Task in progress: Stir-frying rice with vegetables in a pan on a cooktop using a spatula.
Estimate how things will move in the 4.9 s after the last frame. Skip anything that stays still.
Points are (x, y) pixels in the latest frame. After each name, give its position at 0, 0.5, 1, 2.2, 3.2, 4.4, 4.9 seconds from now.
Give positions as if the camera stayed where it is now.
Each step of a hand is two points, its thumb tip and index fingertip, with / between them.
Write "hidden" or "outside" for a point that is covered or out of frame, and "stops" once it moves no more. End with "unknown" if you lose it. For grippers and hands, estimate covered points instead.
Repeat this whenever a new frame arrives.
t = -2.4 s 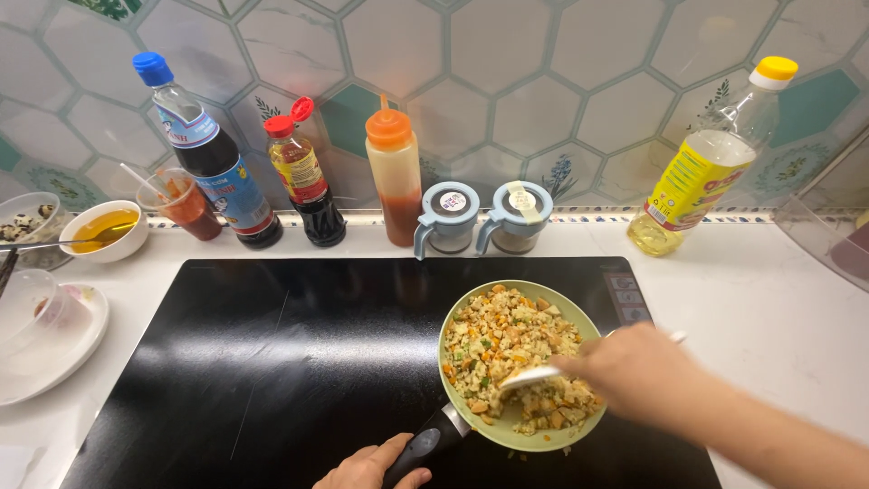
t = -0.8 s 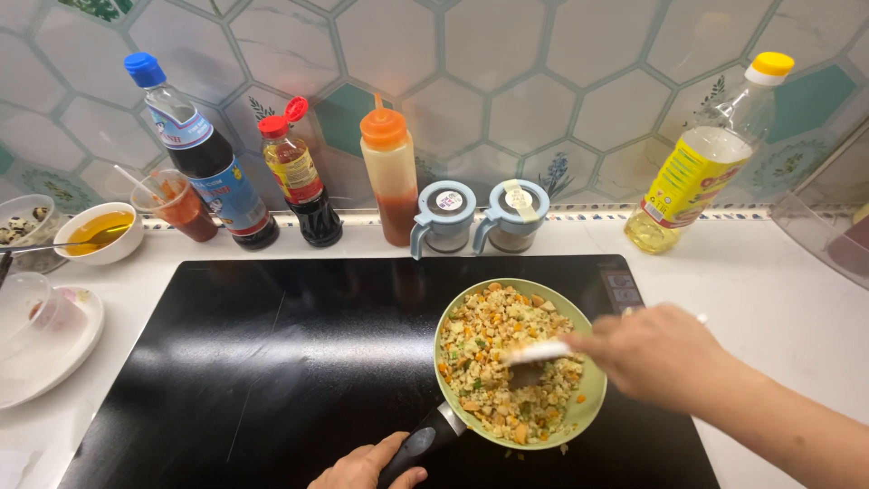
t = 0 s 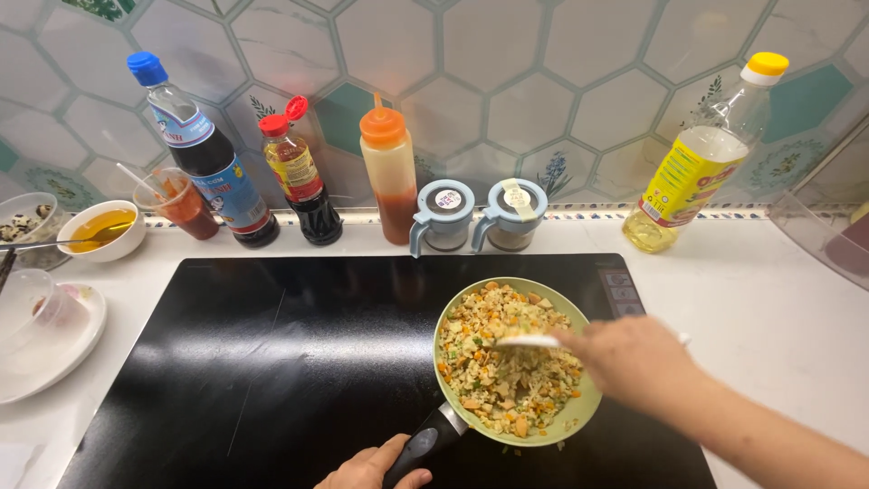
white plastic rice spatula: (538, 341) (526, 360) (500, 345) (510, 357) (531, 340) (551, 329) (533, 321)
right hand: (589, 355)/(550, 328) (571, 370)/(543, 358) (555, 351)/(508, 330) (563, 363)/(522, 347) (579, 363)/(547, 339) (580, 340)/(590, 345) (569, 331)/(555, 316)

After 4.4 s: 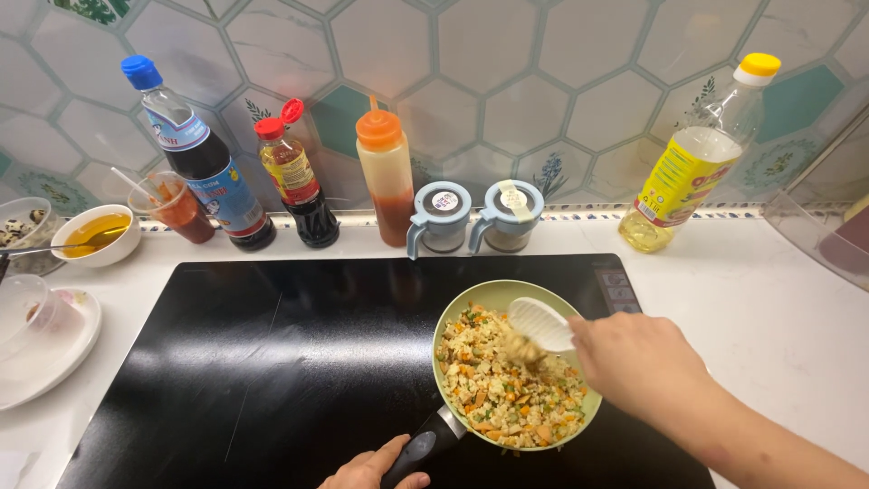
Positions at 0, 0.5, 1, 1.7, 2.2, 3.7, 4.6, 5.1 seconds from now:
white plastic rice spatula: (550, 329) (531, 321) (524, 359) (532, 364) (526, 345) (500, 293) (550, 328) (542, 317)
right hand: (578, 340)/(588, 344) (567, 331)/(553, 316) (570, 367)/(537, 341) (581, 374)/(542, 353) (578, 358)/(541, 330) (548, 297)/(508, 280) (590, 352)/(582, 334) (583, 338)/(562, 311)

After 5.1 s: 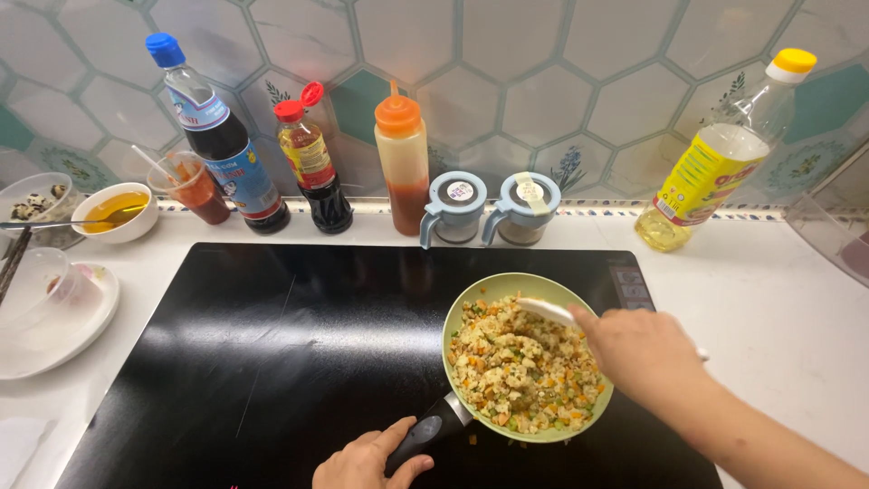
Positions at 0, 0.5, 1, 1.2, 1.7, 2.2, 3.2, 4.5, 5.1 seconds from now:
white plastic rice spatula: (554, 312) (537, 370) (550, 345) (551, 386) (546, 378) (528, 393) (538, 365) (502, 304) (535, 317)
right hand: (595, 334)/(574, 307) (584, 388)/(552, 360) (600, 366)/(566, 335) (614, 388)/(562, 375) (599, 379)/(575, 369) (585, 402)/(547, 387) (590, 379)/(552, 353) (552, 301)/(521, 297) (570, 339)/(558, 317)

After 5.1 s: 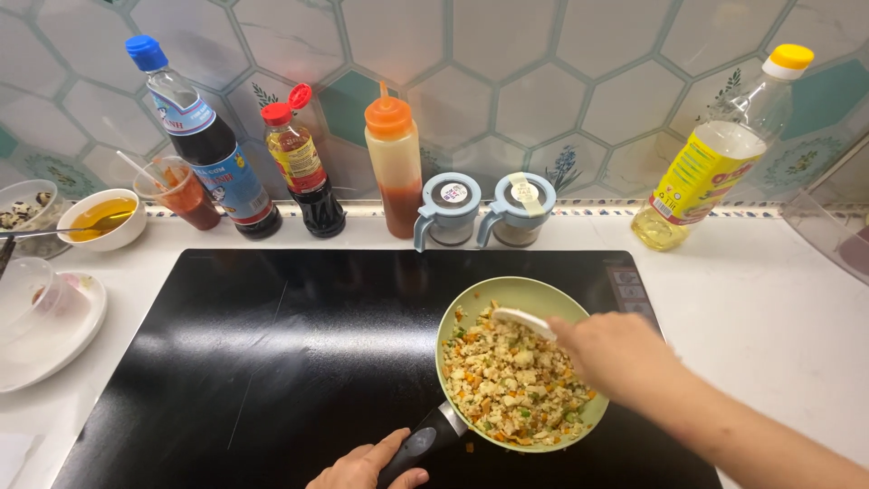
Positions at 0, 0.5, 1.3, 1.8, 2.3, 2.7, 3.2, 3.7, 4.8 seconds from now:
white plastic rice spatula: (531, 322) (586, 322) (540, 317) (544, 361) (513, 397) (497, 359) (505, 356) (540, 374) (566, 327)
left hand: (420, 473)/(399, 429) (419, 476)/(398, 430) (420, 478)/(401, 427) (420, 482)/(401, 429) (419, 481)/(401, 427) (421, 480)/(403, 429) (419, 480)/(401, 428) (420, 481)/(400, 427) outside
right hand: (567, 344)/(554, 321) (604, 345)/(614, 330) (574, 336)/(572, 324) (588, 377)/(571, 358) (560, 411)/(547, 398) (544, 364)/(512, 346) (546, 346)/(524, 346) (595, 365)/(548, 357) (605, 347)/(580, 310)

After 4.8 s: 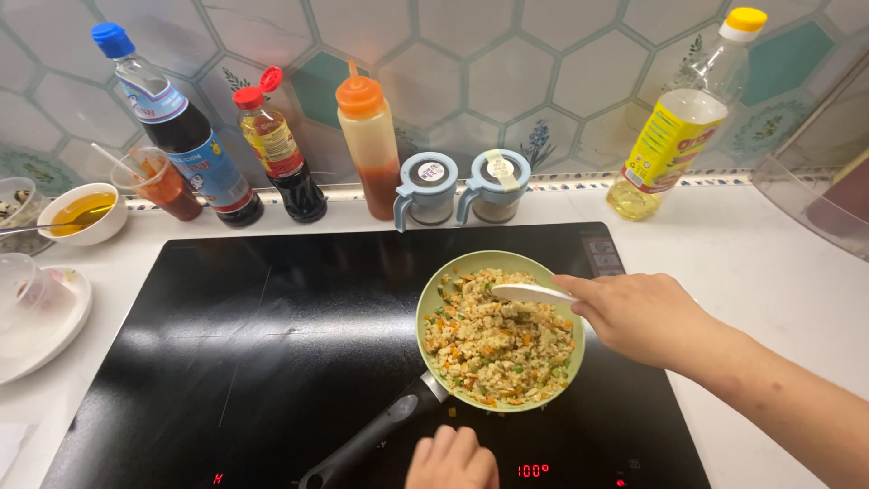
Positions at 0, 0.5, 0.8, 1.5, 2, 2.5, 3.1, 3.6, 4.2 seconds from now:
white plastic rice spatula: (540, 293) (540, 284) (495, 305) (469, 282) (514, 298) (499, 329) (510, 300) (479, 357) (515, 312)
left hand: (493, 475)/(478, 480) (440, 450)/(412, 420) (409, 430)/(384, 430) (413, 430)/(390, 426) (411, 431)/(387, 431) stops
right hand: (577, 309)/(554, 276) (575, 298)/(565, 279) (543, 315)/(526, 302) (512, 273)/(484, 268) (564, 295)/(534, 283) (548, 331)/(522, 319) (546, 310)/(533, 295) (525, 365)/(502, 350) (557, 320)/(528, 295)

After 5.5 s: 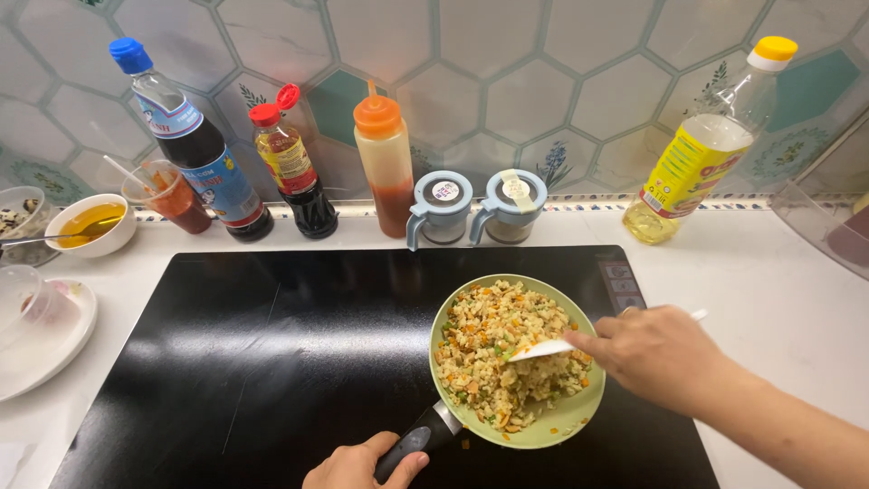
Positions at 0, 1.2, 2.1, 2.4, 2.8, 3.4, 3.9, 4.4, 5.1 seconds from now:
white plastic rice spatula: (549, 348) (544, 325) (527, 316) (532, 336) (485, 322) (508, 333) (520, 296) (509, 342) (469, 352)
right hand: (593, 350)/(564, 333) (578, 354)/(568, 329) (567, 322)/(548, 311) (567, 336)/(555, 327) (539, 314)/(498, 306) (565, 347)/(528, 323) (564, 309)/(538, 284) (561, 351)/(526, 331) (504, 348)/(478, 335)

